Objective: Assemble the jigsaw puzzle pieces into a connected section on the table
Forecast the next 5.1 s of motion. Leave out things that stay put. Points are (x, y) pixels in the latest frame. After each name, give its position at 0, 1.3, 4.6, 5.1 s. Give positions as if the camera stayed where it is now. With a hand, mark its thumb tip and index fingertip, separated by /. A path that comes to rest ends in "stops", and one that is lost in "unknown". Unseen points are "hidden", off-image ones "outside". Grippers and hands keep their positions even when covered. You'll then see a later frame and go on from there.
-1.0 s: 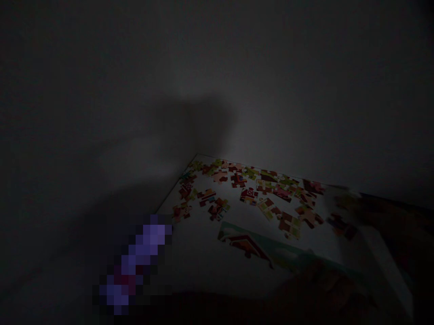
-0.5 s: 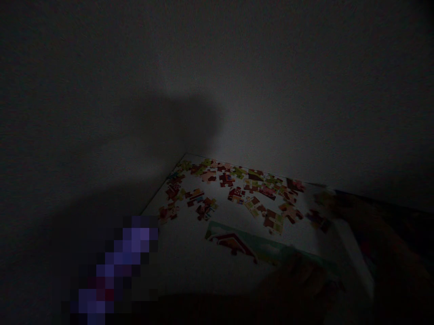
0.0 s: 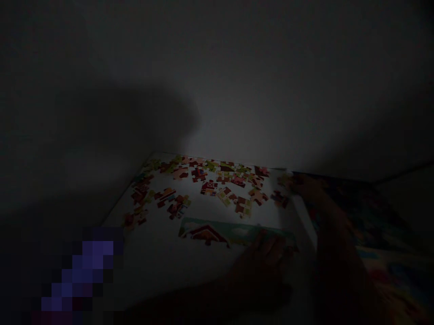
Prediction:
left hand: (295, 289)/(290, 251) (284, 285)/(279, 274) (277, 277)/(280, 264) unknown
right hand: (286, 182)/(286, 179) (283, 182)/(282, 179) (132, 207)/(143, 190) (133, 203)/(135, 184)

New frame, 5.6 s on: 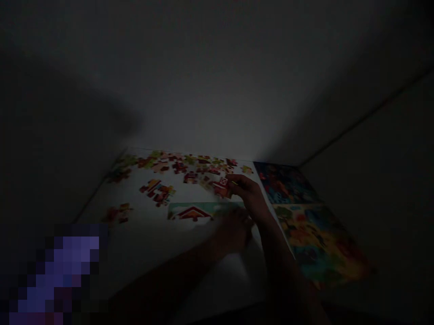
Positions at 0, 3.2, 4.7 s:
right hand: (229, 187)/(226, 182) (245, 187)/(249, 185) (248, 185)/(249, 180)

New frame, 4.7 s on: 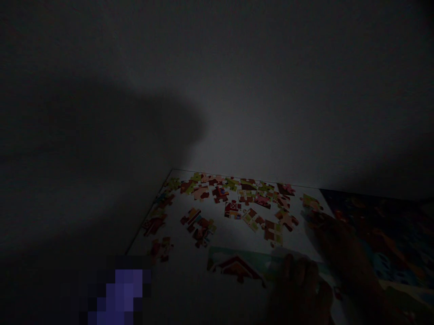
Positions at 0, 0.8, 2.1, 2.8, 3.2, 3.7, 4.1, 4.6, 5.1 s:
dark red puzzle piece: (315, 218) (319, 218) (352, 249) (342, 300) (351, 295) (329, 235) (315, 220) (315, 223) (315, 227)
red puzzle piece with white markings: hidden hidden hidden hidden hidden hidden (333, 226) (334, 226) (206, 231)
left hand: (337, 315)/(323, 282) (334, 312)/(327, 285) (321, 298)/(328, 283) (323, 298)/(329, 285) (323, 299)/(329, 283) (323, 299)/(328, 284) (334, 313)/(324, 289) (335, 315)/(322, 289) (328, 309)/(325, 288)
right hand: (315, 227)/(314, 216) (318, 224)/(322, 210) (366, 263)/(356, 241) (359, 307)/(352, 291) (377, 309)/(375, 303) (339, 238)/(336, 231) (322, 225)/(322, 217) (318, 226)/(322, 219) (206, 242)/(209, 224)

